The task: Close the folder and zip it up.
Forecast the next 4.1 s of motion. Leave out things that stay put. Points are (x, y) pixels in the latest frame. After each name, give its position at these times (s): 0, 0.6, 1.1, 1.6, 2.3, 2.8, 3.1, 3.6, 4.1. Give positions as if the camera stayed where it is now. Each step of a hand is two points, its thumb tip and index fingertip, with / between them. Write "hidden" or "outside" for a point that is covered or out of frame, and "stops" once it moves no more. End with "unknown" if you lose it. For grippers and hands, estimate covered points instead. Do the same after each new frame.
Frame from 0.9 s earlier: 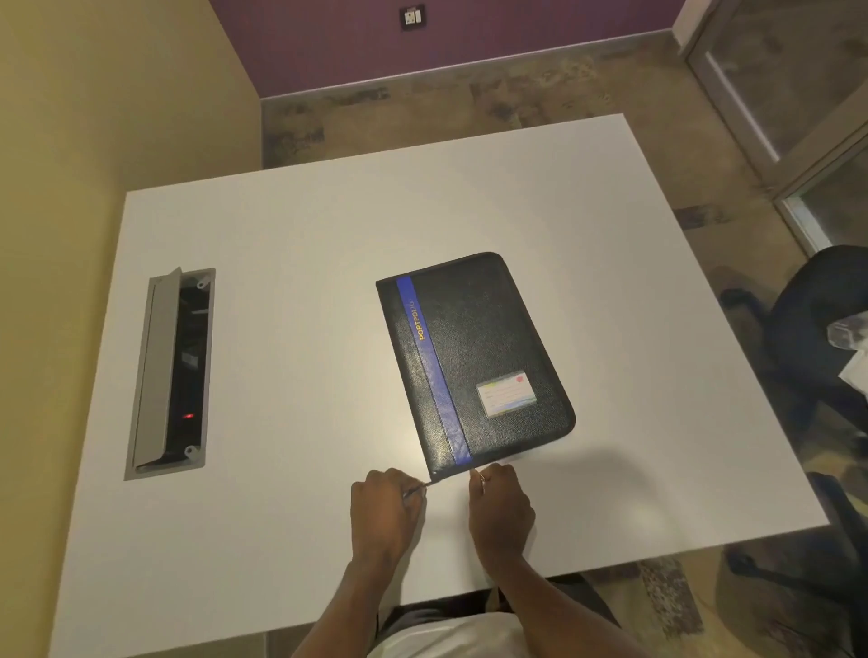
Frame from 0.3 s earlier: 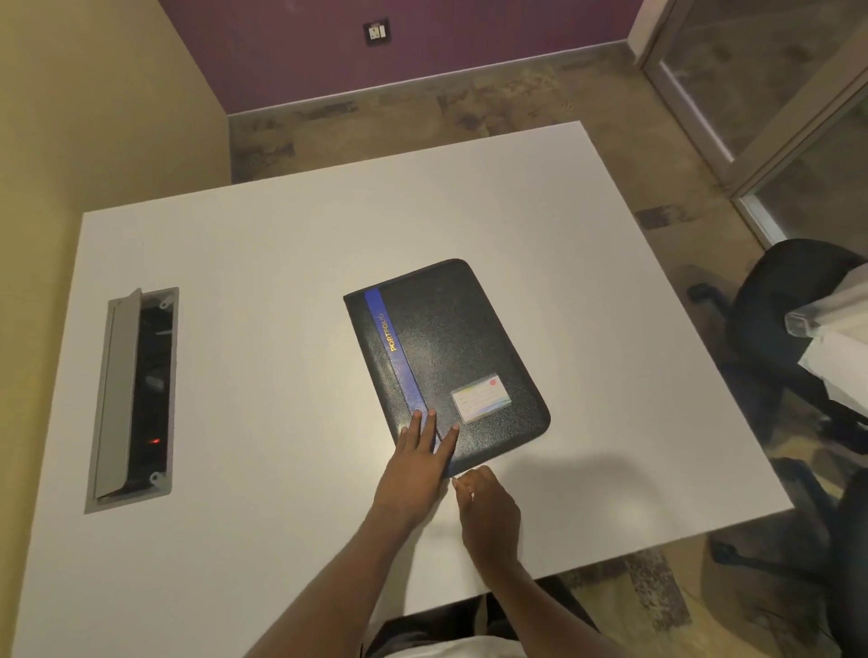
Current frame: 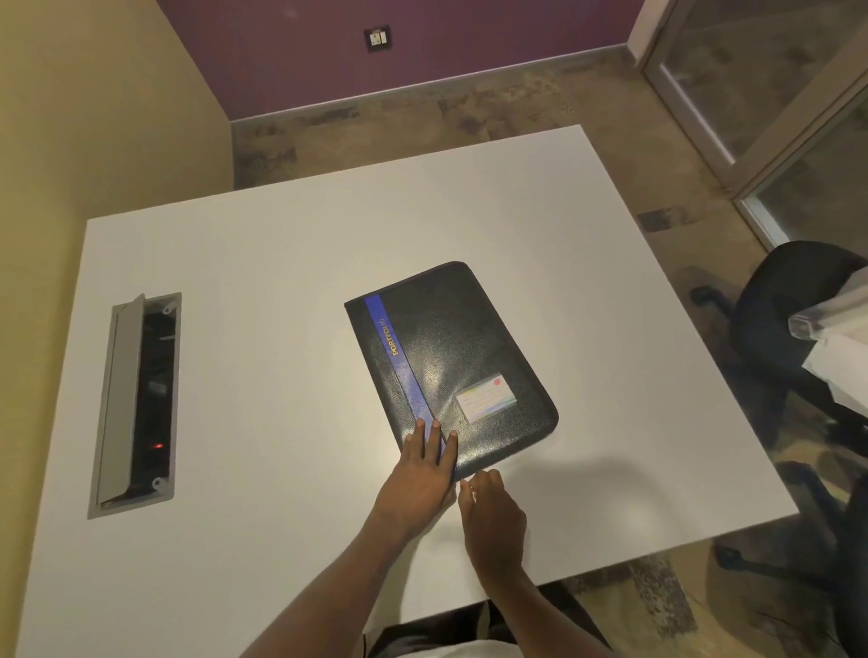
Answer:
black zippered portfolio folder with blue stripe: (449, 373) (446, 375) (440, 379) (438, 377) (438, 373) (439, 373) (439, 373) (434, 366) (432, 366)
left hand: (452, 486)/(442, 440) (426, 501)/(423, 459) (421, 489)/(419, 464) (501, 472)/(478, 401) (523, 455)/(506, 380) (522, 459)/(503, 387) (519, 460)/(503, 389) (524, 448)/(501, 390) (431, 280)/(407, 263)
right hand: (459, 498)/(470, 500) (485, 479)/(485, 488) (553, 446)/(550, 446) (549, 418)/(545, 422) (548, 413)/(547, 418) (521, 357)/(522, 363) (503, 325)/(503, 329) (487, 292)/(489, 295) (488, 292)/(490, 296)

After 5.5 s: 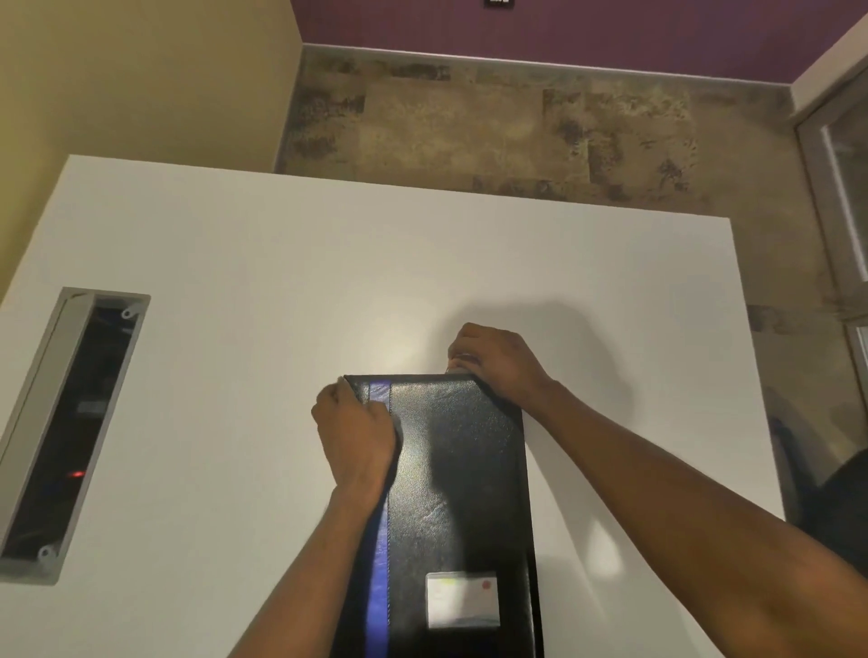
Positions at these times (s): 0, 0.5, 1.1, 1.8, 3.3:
black zippered portfolio folder with blue stripe: (434, 513) (436, 511) (430, 528) (437, 539) (306, 352)
left hand: (364, 406)/(344, 386) (364, 401)/(360, 375) (384, 428)/(381, 387) (378, 585)/(354, 555) (232, 363)/(225, 351)
right hand: (453, 362)/(455, 362) (386, 352)/(389, 358) (435, 383)/(444, 343) (486, 578)/(543, 529) (349, 380)/(387, 362)

